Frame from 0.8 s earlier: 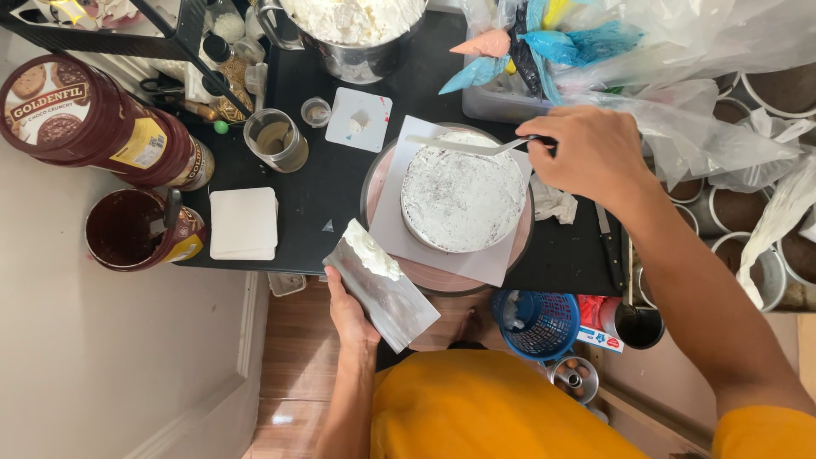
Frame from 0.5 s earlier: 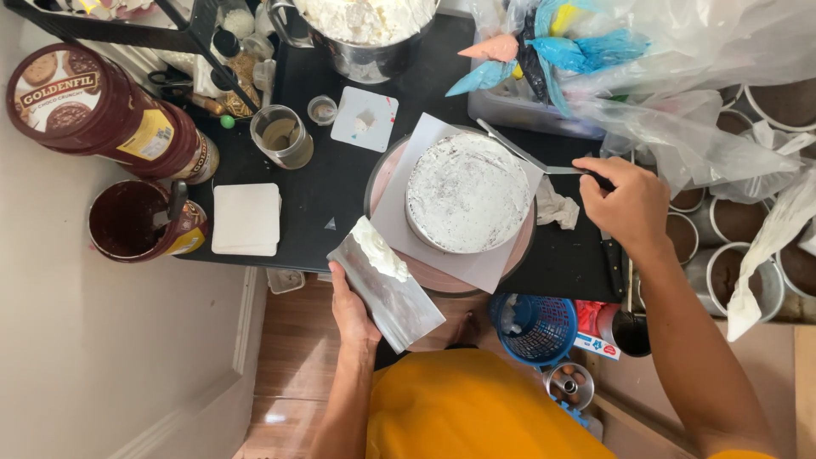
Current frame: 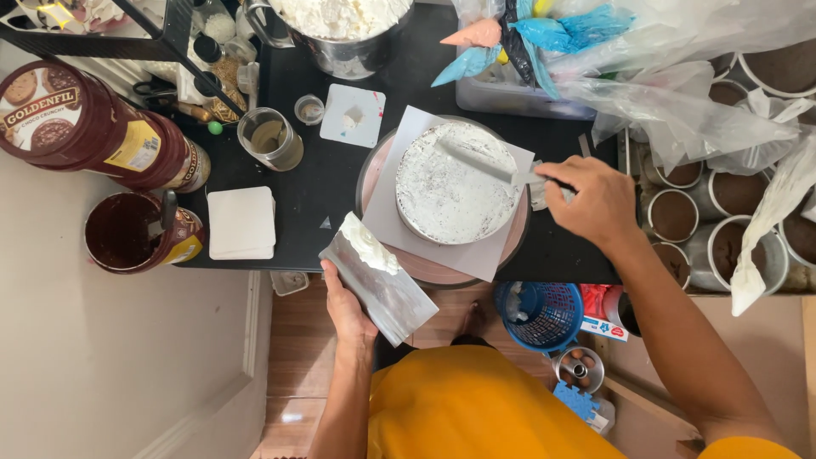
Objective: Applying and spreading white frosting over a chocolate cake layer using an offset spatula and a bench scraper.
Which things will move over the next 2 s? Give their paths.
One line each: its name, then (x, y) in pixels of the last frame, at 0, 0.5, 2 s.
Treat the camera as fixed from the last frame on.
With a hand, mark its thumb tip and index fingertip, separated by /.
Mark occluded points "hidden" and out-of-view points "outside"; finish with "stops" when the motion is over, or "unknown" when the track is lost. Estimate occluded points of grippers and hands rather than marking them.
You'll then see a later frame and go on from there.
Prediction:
offset spatula with black handle: (513, 177) (509, 159) (469, 238)
metal bench scraper with frosting: (379, 279) (375, 277) (419, 304)
left hand: (322, 263)/(349, 248) (318, 263)/(344, 247) (361, 261)/(394, 255)
right hand: (553, 181)/(542, 170) (550, 167)/(541, 153) (513, 259)/(492, 241)

